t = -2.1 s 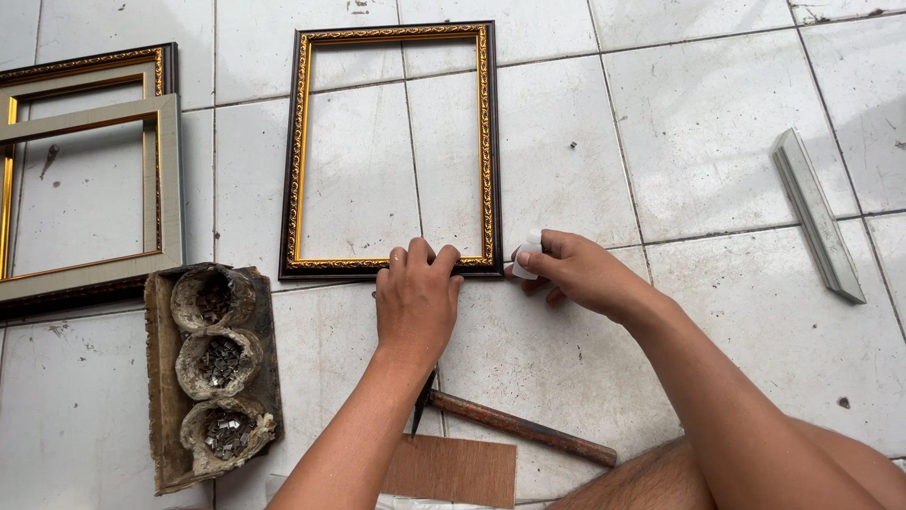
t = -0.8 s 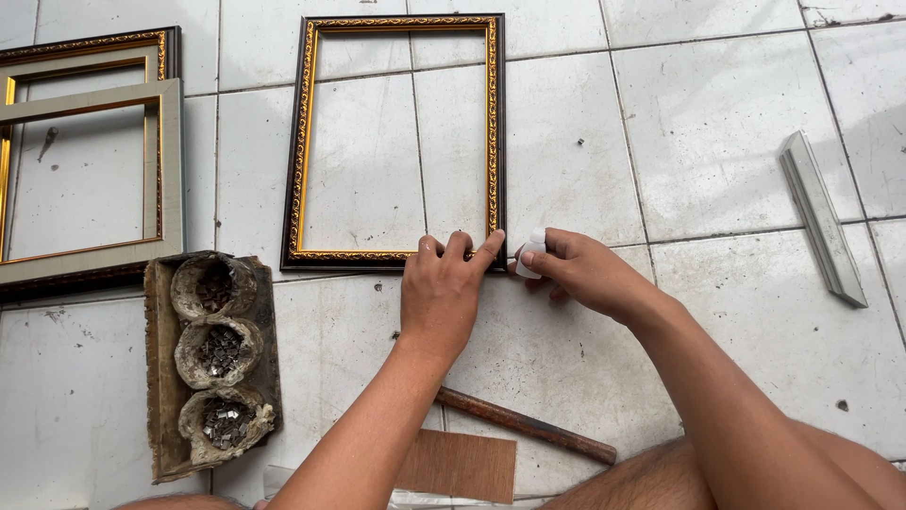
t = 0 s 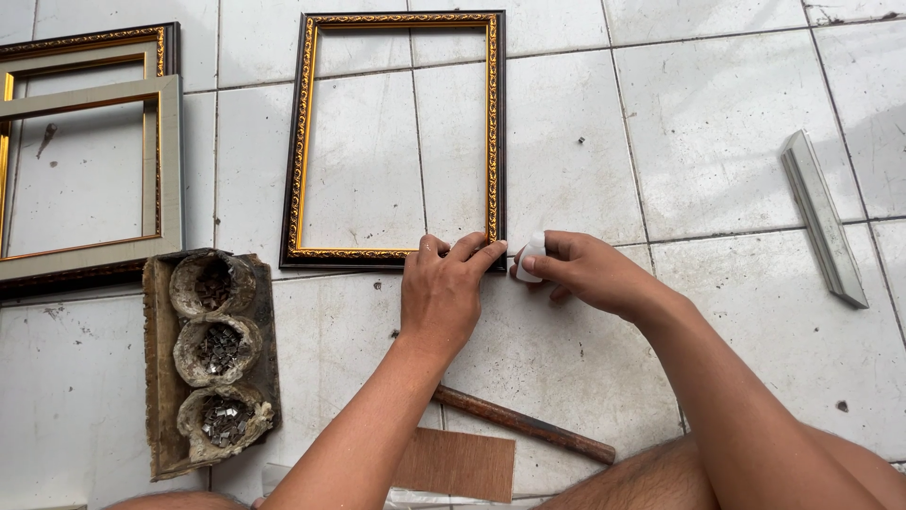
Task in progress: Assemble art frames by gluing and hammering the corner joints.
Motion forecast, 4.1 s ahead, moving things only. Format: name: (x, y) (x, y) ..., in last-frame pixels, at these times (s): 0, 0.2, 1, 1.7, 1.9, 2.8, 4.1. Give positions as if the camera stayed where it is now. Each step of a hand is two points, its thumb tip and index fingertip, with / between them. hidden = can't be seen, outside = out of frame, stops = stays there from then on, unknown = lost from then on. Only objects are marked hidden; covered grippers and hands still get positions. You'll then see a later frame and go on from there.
black and gold picture frame: (396, 137) (395, 137) (396, 135) (396, 137) (395, 137) (380, 132) (377, 132)
small white glue bottle: (531, 259) (540, 269) (539, 295) (536, 296) (536, 295) (531, 283) (526, 285)
left hand: (472, 267)/(498, 250) (471, 269)/(497, 250) (469, 272)/(497, 248) (469, 270)/(497, 249) (470, 268)/(497, 246) (458, 259)/(484, 235) (456, 262)/(481, 237)
right hand: (517, 266)/(517, 257) (530, 286)/(534, 271) (534, 311)/(563, 307) (532, 309)/(560, 307) (531, 310)/(559, 306) (519, 295)/(545, 293) (517, 296)/(540, 295)

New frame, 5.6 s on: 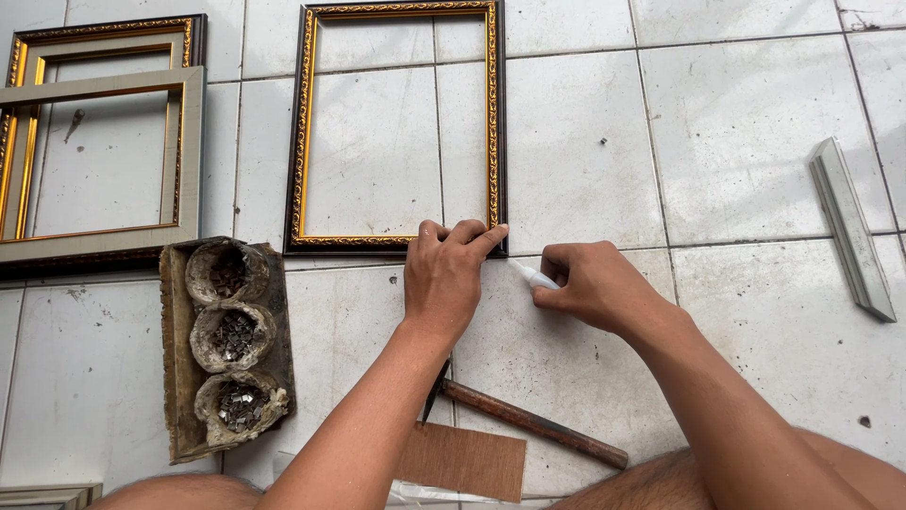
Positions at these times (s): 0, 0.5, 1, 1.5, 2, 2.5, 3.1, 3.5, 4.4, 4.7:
small white glue bottle: (539, 280) (540, 281) (540, 281) (540, 281) (539, 281) (538, 281) (538, 282) (538, 281) (537, 253) (526, 256)
right hand: (528, 295)/(554, 293) (529, 294)/(552, 292) (529, 295)/(554, 292) (529, 295)/(554, 292) (529, 294)/(552, 292) (528, 293)/(551, 291) (529, 295)/(552, 290) (529, 295)/(552, 290) (524, 273)/(534, 251) (519, 272)/(528, 252)

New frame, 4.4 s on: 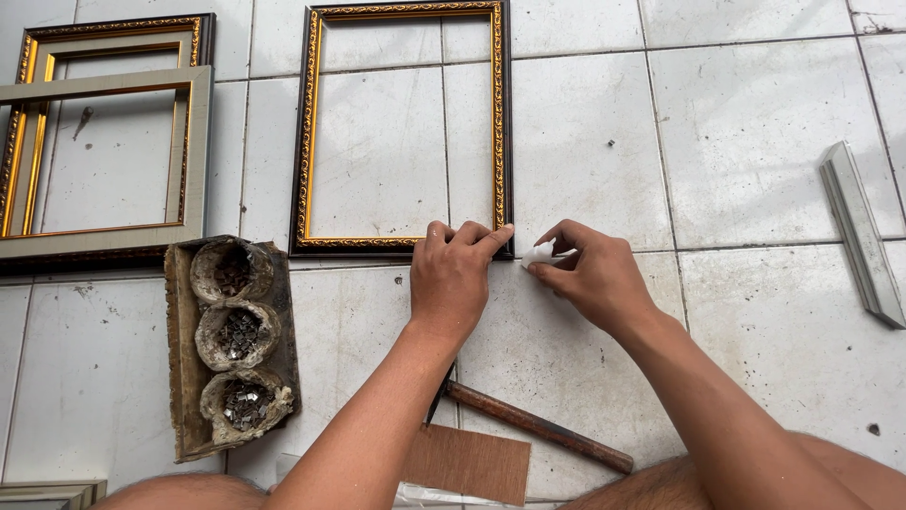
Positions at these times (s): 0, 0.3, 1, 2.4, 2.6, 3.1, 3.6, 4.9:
black and gold picture frame: (405, 126) (404, 126) (405, 126) (405, 125) (405, 125) (405, 125) (407, 126) (449, 102)
small white glue bottle: (542, 255) (532, 258) (568, 230) (575, 226) (575, 226) (575, 226) (575, 226) (621, 209)
right hand: (529, 275)/(540, 253) (525, 274)/(534, 254) (552, 237)/(573, 225) (539, 281)/(542, 252) (545, 277)/(548, 248) (656, 219)/(637, 217) (563, 237)/(566, 211) (600, 200)/(597, 187)

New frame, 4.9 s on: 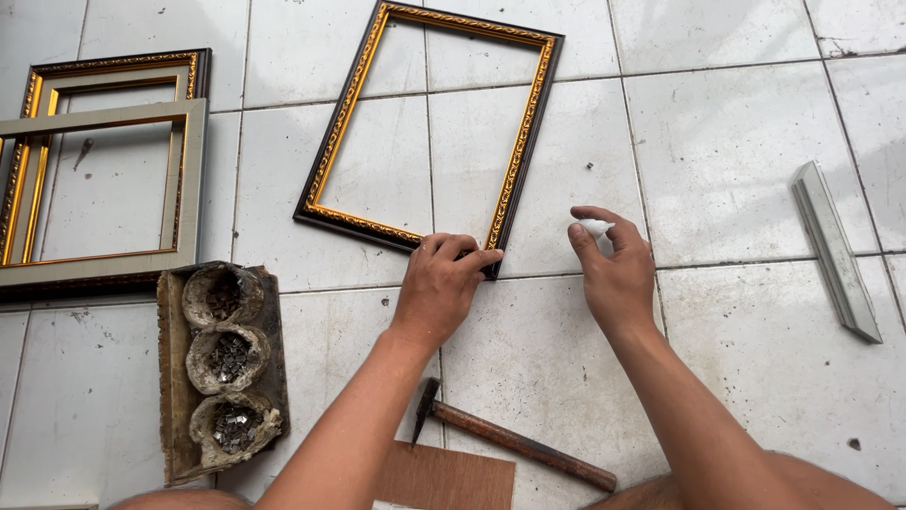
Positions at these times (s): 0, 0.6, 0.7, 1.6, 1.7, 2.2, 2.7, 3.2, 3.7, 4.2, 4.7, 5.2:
black and gold picture frame: (432, 130) (452, 128) (452, 129) (452, 129) stops
small white glue bottle: (595, 232) (601, 222) (601, 222) (549, 245) (543, 247) (531, 260) (522, 277) (519, 280) (518, 281) (518, 280) (542, 258) (592, 233)
left hand: (477, 274)/(496, 256) (509, 292)/(467, 233) (510, 288)/(470, 236) (501, 280)/(474, 236) stops
right hand: (575, 224)/(573, 210) (581, 214)/(579, 199) (579, 215)/(578, 200) (535, 243)/(530, 233) (529, 245)/(523, 235) (513, 264)/(524, 254) (501, 285)/(518, 281) (500, 288)/(518, 288) (499, 282)/(521, 290) (497, 271)/(509, 311) (522, 259)/(528, 287) (582, 242)/(593, 222)

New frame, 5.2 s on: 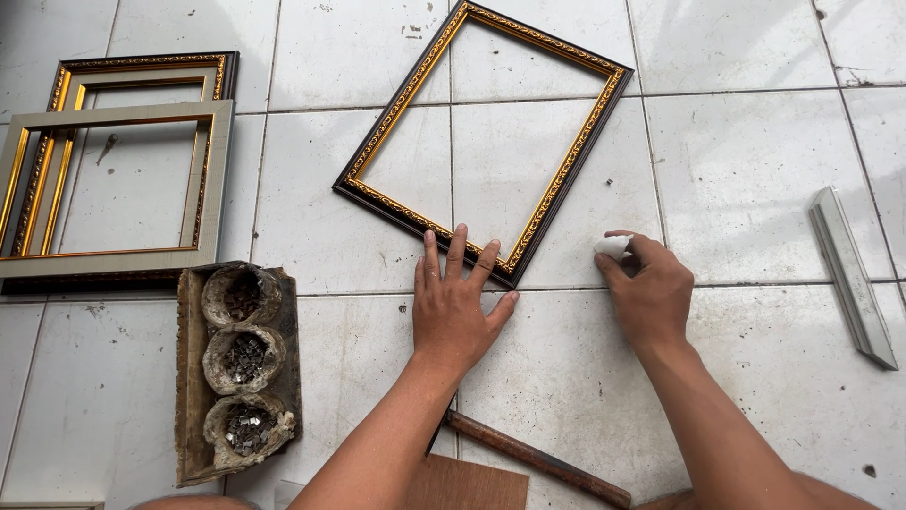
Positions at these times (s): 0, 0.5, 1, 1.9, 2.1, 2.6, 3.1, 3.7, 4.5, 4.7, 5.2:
black and gold picture frame: (486, 140) (483, 140) (483, 140) (487, 140) (485, 138) (491, 139) (535, 128) (464, 168) (460, 177) stops
left hand: (515, 296)/(496, 246) (516, 305)/(496, 246) (517, 312)/(494, 242) (491, 279)/(480, 241) (494, 287)/(482, 238) (499, 282)/(490, 245) (503, 271)/(499, 231) (475, 325)/(461, 287) (377, 386)/(371, 391) (453, 465)/(448, 448) (480, 409)/(475, 406)
right hand: (602, 257)/(614, 237) (500, 301)/(513, 248) (512, 276)/(521, 228) (568, 210)/(541, 251) (573, 203)/(524, 237) (524, 210)/(506, 226) (538, 207)/(519, 220) (491, 255)/(479, 263) (549, 364)/(543, 385) (531, 404)/(519, 416) (510, 486)/(470, 408)

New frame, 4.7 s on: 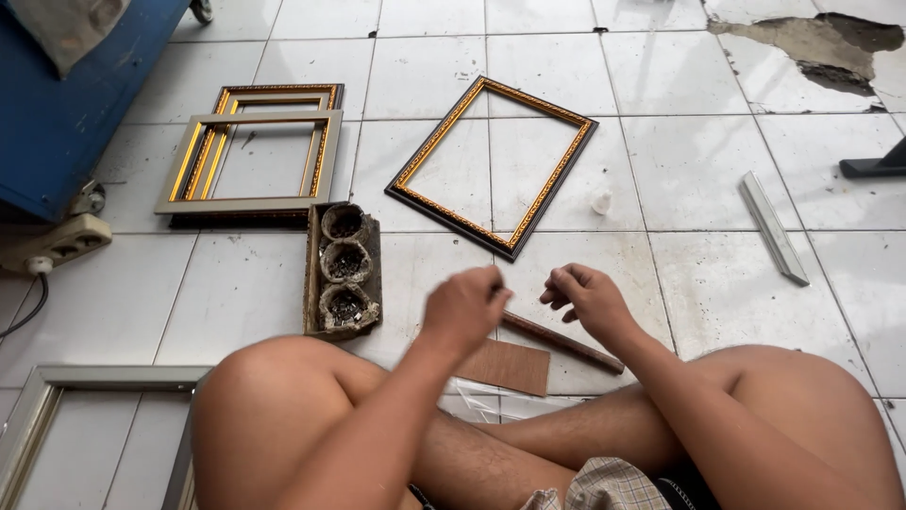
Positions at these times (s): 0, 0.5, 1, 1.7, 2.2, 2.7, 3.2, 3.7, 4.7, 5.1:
left hand: (505, 293)/(500, 292) (519, 277)/(515, 279) (503, 245)/(498, 251) (503, 246)/(504, 234) (498, 250)/(500, 234) (493, 234)/(495, 225) (487, 220)/(489, 233) (499, 275)/(504, 236) (541, 248)/(514, 271) (522, 294)/(508, 282)
right hand: (554, 272)/(545, 289) (543, 299)/(513, 272) (524, 260)/(501, 233) (522, 261)/(501, 237) (520, 269)/(496, 242) (514, 260)/(490, 224) (545, 234)/(537, 214) (540, 248)/(533, 226) (539, 239)/(537, 229) (538, 238)/(535, 231)

